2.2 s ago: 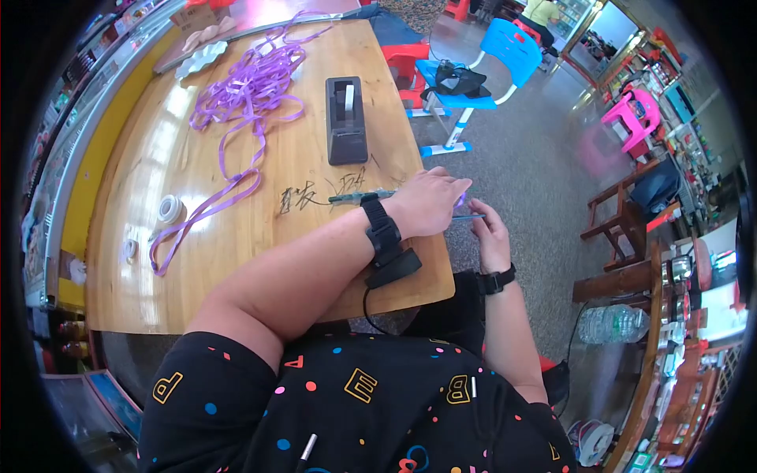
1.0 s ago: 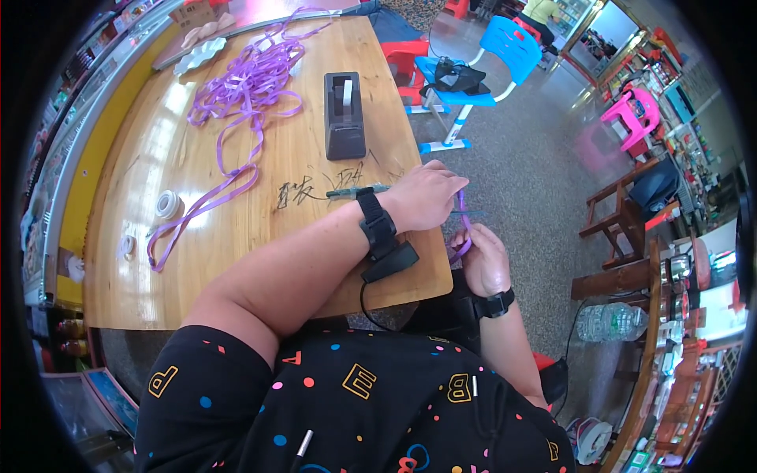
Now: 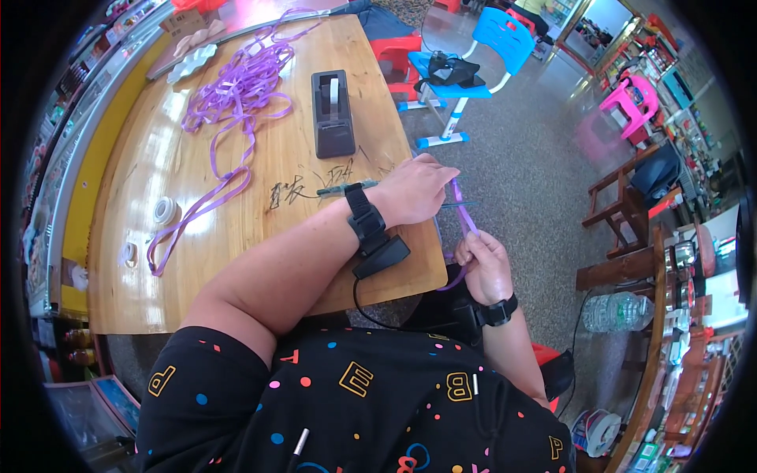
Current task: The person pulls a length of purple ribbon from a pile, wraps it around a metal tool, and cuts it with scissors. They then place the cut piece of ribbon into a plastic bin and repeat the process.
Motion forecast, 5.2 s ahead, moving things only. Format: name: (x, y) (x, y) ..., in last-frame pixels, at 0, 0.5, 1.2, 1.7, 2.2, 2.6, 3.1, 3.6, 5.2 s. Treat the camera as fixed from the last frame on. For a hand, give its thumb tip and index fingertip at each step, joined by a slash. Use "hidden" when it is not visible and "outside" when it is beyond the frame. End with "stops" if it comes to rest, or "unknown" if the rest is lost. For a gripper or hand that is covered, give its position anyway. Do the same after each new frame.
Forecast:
purple ribbon: (466, 219) (471, 226) (495, 235) (495, 260) (509, 257) (521, 247) (521, 251) (508, 260) (533, 249)
left hand: (438, 187)/(456, 171) (438, 188)/(455, 173) (450, 212)/(467, 197) (453, 214)/(463, 205) (460, 206)/(466, 203) (466, 218)/(469, 212) (465, 216)/(470, 210) (461, 209)/(470, 206) (469, 216)/(467, 209)
right hand: (472, 234)/(470, 250) (489, 243)/(482, 267) (542, 259)/(521, 295) (529, 308)/(515, 336) (528, 311)/(534, 327) (556, 289)/(554, 294) (574, 272)/(595, 240) (551, 271)/(587, 248) (584, 289)/(600, 280)

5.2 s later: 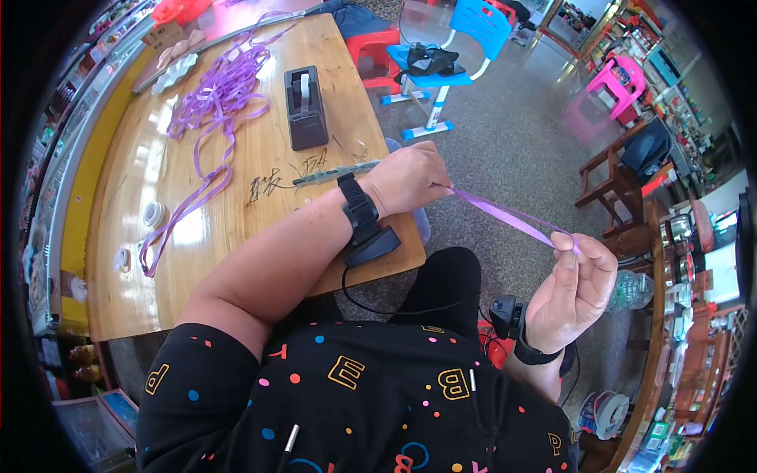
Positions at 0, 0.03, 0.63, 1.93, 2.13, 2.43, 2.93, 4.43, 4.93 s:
purple ribbon: (511, 220) (511, 220) (510, 219) (500, 217) (499, 221) (499, 223) (503, 177) (425, 166) (429, 174)
right hand: (566, 254)/(582, 242) (568, 256)/(583, 242) (566, 246)/(591, 222) (567, 273)/(593, 238) (568, 278)/(592, 241) (569, 287)/(589, 243) (566, 208)/(588, 144) (430, 169)/(429, 155) (422, 175)/(416, 172)

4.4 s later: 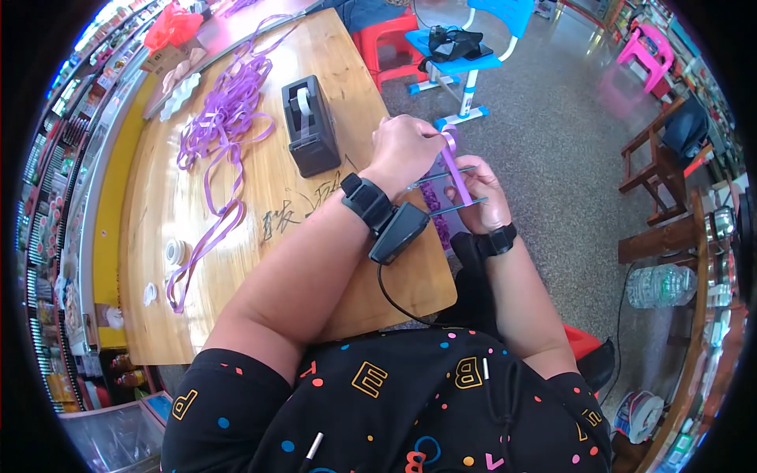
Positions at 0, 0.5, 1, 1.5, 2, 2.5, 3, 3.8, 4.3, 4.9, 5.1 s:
purple ribbon: (457, 177) (461, 186) (467, 203) (472, 220) (479, 224) (478, 220) (481, 224) (478, 231) (479, 229) (512, 264) (512, 256)
left hand: (440, 140)/(433, 139) (447, 148)/(436, 144) (465, 166)/(456, 164) (472, 189)/(470, 185) (471, 181)/(462, 182) (485, 268)/(493, 249) (484, 271)/(489, 251) (475, 262)/(485, 247) (482, 270)/(491, 252) (489, 261)/(500, 250) (492, 252)/(502, 242)
right hand: (462, 180)/(460, 164) (454, 187)/(447, 184) (476, 226)/(467, 241) (479, 244)/(475, 259) (486, 247)/(479, 257) (498, 250)/(489, 262) (503, 260)/(497, 261) (498, 285)/(486, 284) (496, 290)/(486, 287) (518, 289)/(504, 271) (520, 287)/(507, 267)

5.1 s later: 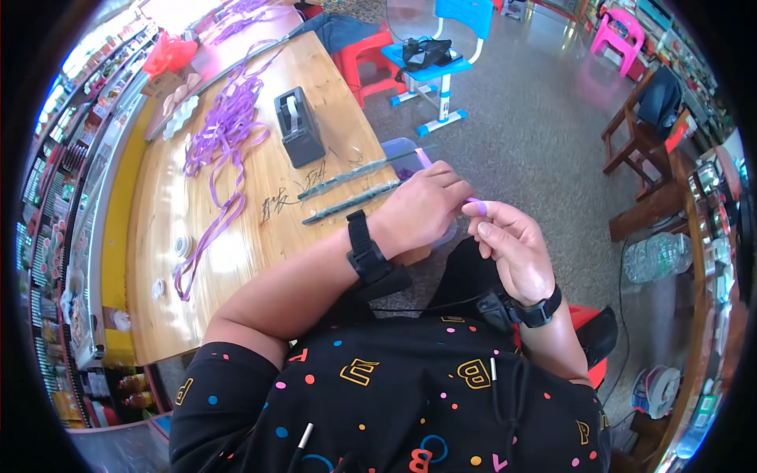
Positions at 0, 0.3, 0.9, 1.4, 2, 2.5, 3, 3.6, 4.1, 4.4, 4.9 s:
purple ribbon: (475, 206) (470, 192) (429, 152) (429, 164) (429, 165) (431, 170) (433, 168) (437, 178) (447, 173) hidden hidden
left hand: (461, 210)/(468, 200) (453, 194)/(460, 186) (428, 131)/(433, 143) (422, 138)/(415, 144) (410, 137)/(403, 135) (428, 148)/(418, 153) (428, 145)/(430, 146) (431, 184)/(440, 175) (440, 180)/(436, 179) (443, 179)/(445, 175) (442, 170)/(447, 165)
right hand: (484, 227)/(470, 213) (489, 214)/(480, 199) (494, 201)/(489, 187) (451, 181)/(446, 169) (422, 165)/(416, 158) (439, 188)/(433, 189) (441, 185)/(436, 192) (444, 180)/(440, 185) (452, 166)/(452, 175) (391, 105)/(388, 111) (314, 122)/(318, 126)

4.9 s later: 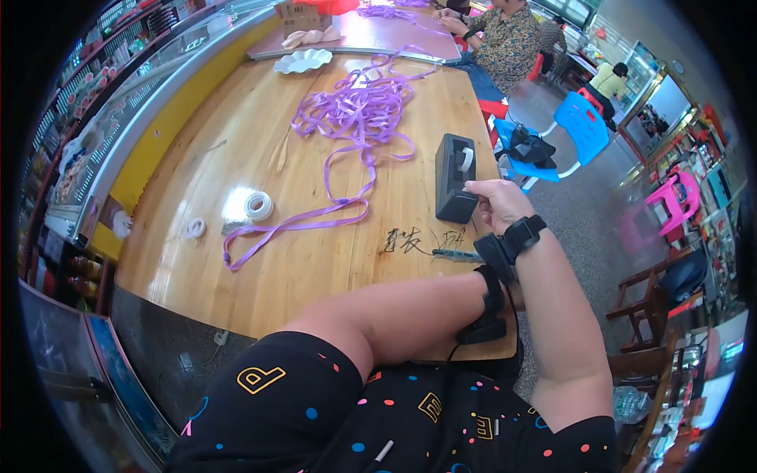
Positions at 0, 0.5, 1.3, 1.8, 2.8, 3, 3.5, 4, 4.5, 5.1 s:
piece of clear tape: hidden (470, 185) (470, 209) (466, 223) (528, 263) hidden hidden hidden hidden hidden
left hand: (534, 284)/(538, 283) (549, 269)/(556, 268) (542, 270)/(552, 268) (533, 270)/(545, 268) (524, 304)/(522, 305) (524, 305)/(522, 305) (523, 306)/(524, 303) (524, 303)/(523, 303) (520, 307)/(531, 302) (525, 306)/(533, 301)
right hand: (468, 184)/(469, 190) (473, 200)/(475, 201) (469, 216)/(473, 216) (468, 216)/(471, 216) (537, 266)/(533, 260) (531, 270)/(529, 263) (530, 261)/(539, 253) (521, 287)/(513, 292) (517, 272)/(504, 275) (531, 275)/(524, 279)

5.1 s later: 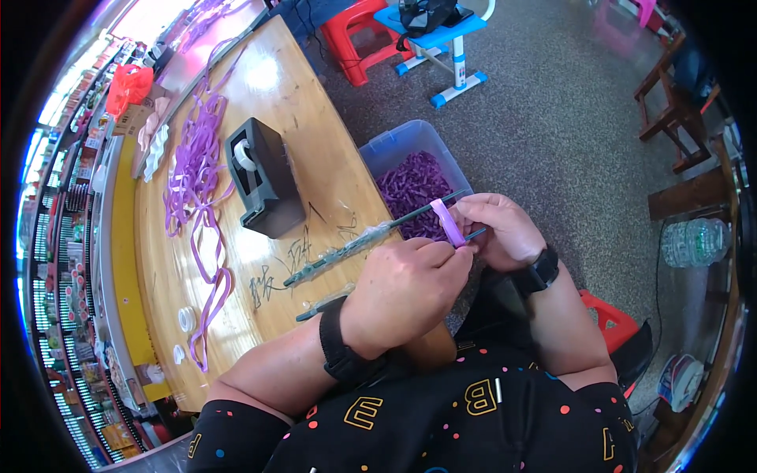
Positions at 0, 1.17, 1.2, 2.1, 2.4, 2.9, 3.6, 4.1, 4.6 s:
purple ribbon: (448, 223) (447, 222) (447, 222) (450, 224) (513, 190) hidden hidden hidden hidden
purple ribbon: (206, 234) (206, 234) (206, 234) (206, 234) (206, 234) (206, 234) (206, 234) (203, 225) (163, 219)
left hand: (458, 272)/(467, 260) (456, 272)/(464, 262) (456, 272)/(464, 262) (466, 289)/(457, 287) (478, 296)/(462, 292) (486, 274)/(472, 269) (395, 194)/(391, 196) (227, 230)/(227, 227) (117, 200)/(132, 201)
right hand: (463, 203)/(453, 215) (442, 220)/(431, 231) (442, 220)/(431, 232) (449, 210)/(437, 224) (509, 183)/(495, 189) (464, 222)/(459, 232) (514, 267)/(507, 262) (520, 261)/(510, 258) (520, 262)/(510, 258)

